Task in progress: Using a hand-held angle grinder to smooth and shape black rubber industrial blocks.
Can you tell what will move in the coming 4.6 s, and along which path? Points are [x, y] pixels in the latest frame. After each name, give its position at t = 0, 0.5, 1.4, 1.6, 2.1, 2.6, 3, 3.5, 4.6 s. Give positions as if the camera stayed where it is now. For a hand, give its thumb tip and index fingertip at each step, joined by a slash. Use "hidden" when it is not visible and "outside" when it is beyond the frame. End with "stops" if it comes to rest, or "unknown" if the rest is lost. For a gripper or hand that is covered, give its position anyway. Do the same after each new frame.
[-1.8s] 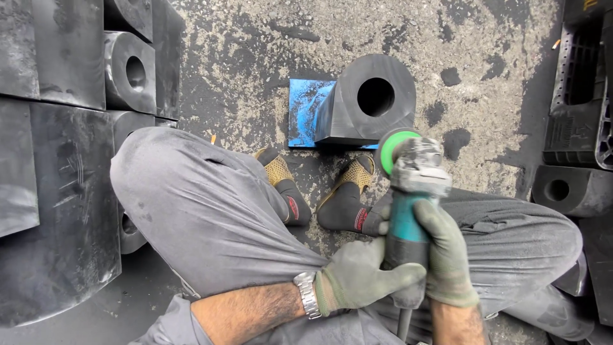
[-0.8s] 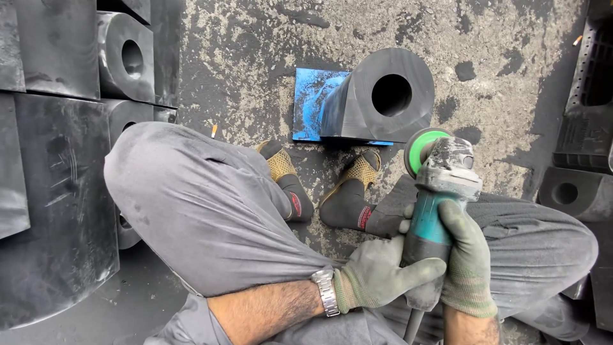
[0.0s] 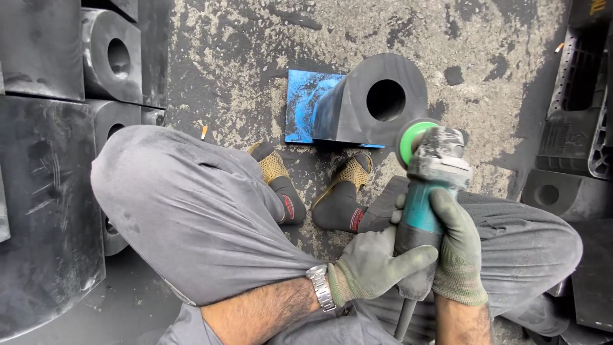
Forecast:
teal angle grinder with green disc: [427, 203] [421, 204] [425, 210] [411, 211] [417, 216] [479, 238] [460, 242] [415, 234] [409, 224]
left hand: [427, 260]/[405, 249] [424, 259]/[398, 254] [427, 274]/[401, 259] [422, 268]/[404, 261] [429, 275]/[410, 267] [418, 181]/[386, 152] [381, 103]/[360, 57] [388, 97]/[403, 62] [388, 84]/[396, 67]
right hand: [435, 194]/[410, 186] [434, 195]/[411, 185] [437, 204]/[412, 197] [424, 206]/[404, 197] [425, 213]/[405, 202] [508, 245]/[466, 219] [476, 241]/[445, 228] [419, 234]/[397, 222] [406, 226]/[391, 218]

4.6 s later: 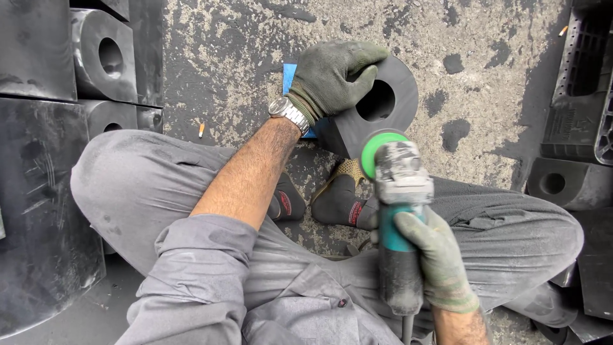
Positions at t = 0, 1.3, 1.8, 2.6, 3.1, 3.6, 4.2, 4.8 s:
teal angle grinder with green disc: [400, 216] [405, 193] [422, 204] [405, 212] [404, 207] [405, 204] [394, 199] [382, 195]
black rubber block with hole: [366, 104] [366, 103] [367, 103] [368, 93] stops
left hand: [374, 70]/[382, 52] [372, 65]/[381, 52] [373, 64]/[382, 50] [368, 80]/[370, 34] [372, 59]/[372, 34] [345, 73]/[368, 30] [327, 107]/[369, 49] [331, 64]/[365, 55]
right hand: [396, 217]/[382, 209] [402, 194]/[387, 184] [421, 205]/[403, 196] [409, 210]/[393, 203] [407, 204]/[384, 199] [405, 201]/[384, 194] [402, 195]/[380, 194] [382, 194]/[367, 193]

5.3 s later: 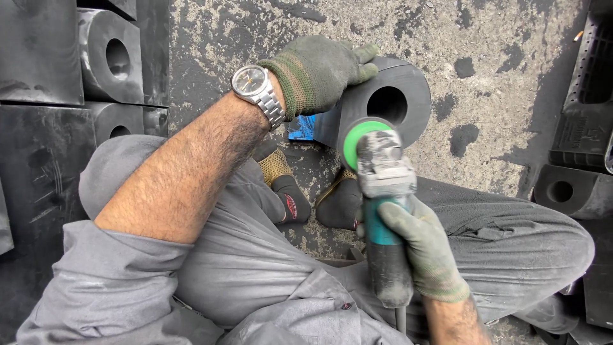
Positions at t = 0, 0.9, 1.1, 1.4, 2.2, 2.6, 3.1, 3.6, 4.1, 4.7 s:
teal angle grinder with green disc: [385, 208] [408, 204] [409, 204] [417, 209] [430, 212] [420, 222] [428, 216] [418, 234] [427, 226] [430, 205]
left hand: [334, 77]/[373, 67] [327, 80]/[377, 63] [333, 81]/[378, 61] [379, 89]/[334, 44] [368, 107]/[354, 64] [363, 104]/[359, 76] [356, 113]/[353, 69] [330, 114]/[358, 66] [331, 110]/[358, 70] [318, 141]/[368, 47]
right hand: [386, 207]/[371, 200] [421, 201]/[399, 189] [414, 204]/[391, 198] [429, 206]/[406, 195] [441, 212]/[415, 201] [423, 223]/[398, 209] [434, 215]/[410, 206] [420, 233]/[396, 228] [428, 225]/[405, 216] [438, 201]/[419, 193]

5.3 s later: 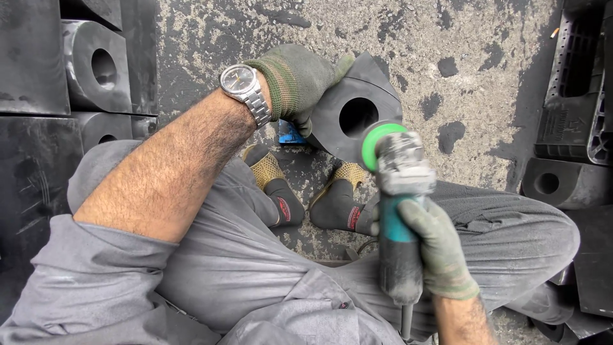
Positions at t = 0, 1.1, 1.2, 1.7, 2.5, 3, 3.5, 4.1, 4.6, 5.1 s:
teal angle grinder with green disc: [400, 206] [377, 232] [393, 226] [401, 222] [372, 237] [390, 217] [389, 225] [374, 212] [378, 208] [366, 206]
left hand: [311, 101]/[347, 54] [301, 114]/[350, 54] [300, 130]/[350, 53] [312, 132]/[343, 52] [350, 103]/[371, 63] [308, 91]/[329, 67] [306, 86]/[331, 66] [297, 93]/[344, 63] [300, 82]/[344, 62] [302, 79]/[345, 62]
right hand: [411, 202]/[390, 194] [382, 231]/[362, 225] [389, 228]/[369, 221] [402, 226]/[377, 216] [369, 235]/[355, 233] [396, 207]/[378, 206] [390, 220]/[375, 211] [377, 205]/[363, 198] [383, 203]/[365, 195] [367, 199]/[354, 195]

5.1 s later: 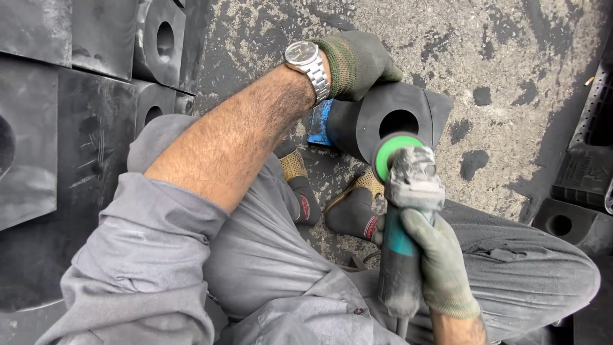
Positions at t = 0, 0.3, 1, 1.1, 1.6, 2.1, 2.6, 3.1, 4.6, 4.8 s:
teal angle grinder with green disc: [406, 219] [397, 199] [412, 257] [412, 260] [422, 253] [418, 246] [425, 248] [421, 242] [430, 228] [406, 217]
left hand: [354, 88]/[399, 79] [356, 79]/[397, 70] [384, 118]/[357, 103] [387, 111]/[370, 87] [391, 119]/[411, 85] [353, 119]/[412, 91] [374, 109]/[410, 90] [363, 112]/[409, 88] [365, 108]/[412, 89] [370, 103]/[410, 89]
right hand: [411, 212]/[392, 206] [395, 191]/[381, 185] [416, 252]/[395, 241] [413, 255]/[395, 245] [421, 252]/[401, 243] [416, 243]/[396, 240] [420, 246]/[398, 237] [417, 238]/[396, 236] [438, 220]/[417, 213] [408, 216]/[389, 214]

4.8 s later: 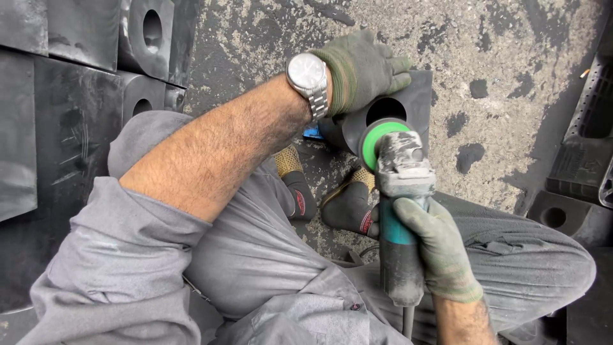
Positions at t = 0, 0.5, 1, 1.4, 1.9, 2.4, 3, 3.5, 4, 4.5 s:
teal angle grinder with green disc: [400, 207] [390, 206] [388, 210] [400, 214] [397, 218] [434, 233] [461, 241] [458, 242] [428, 248] [421, 228]
left hand: [364, 91]/[405, 77] [364, 81]/[402, 72] [372, 74]/[404, 70] [380, 77]/[400, 74] [337, 93]/[398, 73] [359, 84]/[336, 62] [384, 223]/[369, 165] [373, 126]/[332, 87] [373, 101]/[375, 59] [377, 102]/[380, 67]
right hand: [402, 205]/[383, 204] [390, 207]/[377, 205] [386, 209]/[373, 208] [406, 207]/[387, 199] [403, 212]/[385, 206] [437, 231]/[414, 220] [485, 243]/[450, 218] [480, 243]/[446, 220] [435, 244]/[410, 234] [429, 223]/[401, 218]

